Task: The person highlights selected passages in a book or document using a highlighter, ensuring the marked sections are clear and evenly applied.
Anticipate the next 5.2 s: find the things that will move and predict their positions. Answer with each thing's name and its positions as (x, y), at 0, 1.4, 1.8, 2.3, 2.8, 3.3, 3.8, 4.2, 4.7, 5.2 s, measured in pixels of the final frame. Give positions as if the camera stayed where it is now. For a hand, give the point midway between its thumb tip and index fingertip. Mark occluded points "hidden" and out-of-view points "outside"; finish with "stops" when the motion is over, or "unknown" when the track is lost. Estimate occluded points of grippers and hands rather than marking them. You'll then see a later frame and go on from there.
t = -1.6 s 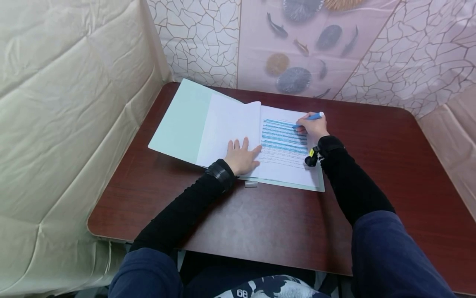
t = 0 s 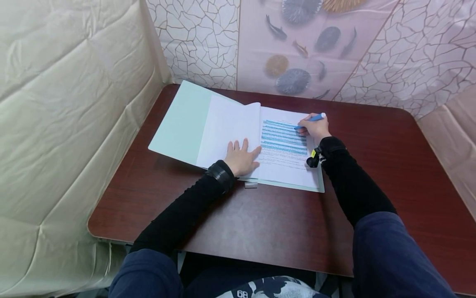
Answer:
blue highlighter: (311, 121) (314, 121) (314, 121) (315, 122) (316, 121) (318, 122) stops

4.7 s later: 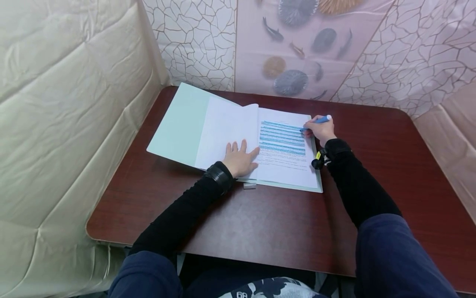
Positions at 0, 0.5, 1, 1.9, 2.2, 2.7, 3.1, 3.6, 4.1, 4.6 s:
blue highlighter: (317, 123) (318, 123) (319, 123) (287, 116) (281, 119) stops
right hand: (310, 125) (311, 125) (312, 126) (282, 114) (275, 117) (274, 118) stops

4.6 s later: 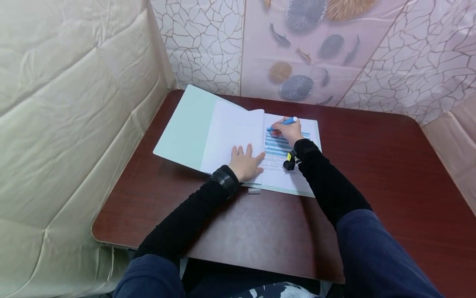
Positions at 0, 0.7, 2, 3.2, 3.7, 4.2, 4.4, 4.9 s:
blue highlighter: (283, 124) (284, 124) (287, 125) (289, 125) stops
right hand: (278, 125) (279, 126) (281, 126) (283, 126) (284, 126) stops

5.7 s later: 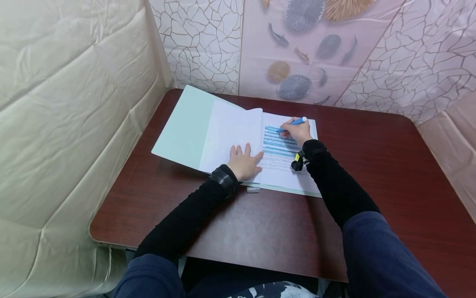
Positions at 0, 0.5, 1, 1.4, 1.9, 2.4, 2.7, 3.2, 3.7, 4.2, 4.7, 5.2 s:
blue highlighter: (292, 125) (294, 125) (294, 124) (295, 125) (297, 125) (298, 126) (298, 126) (298, 126) stops

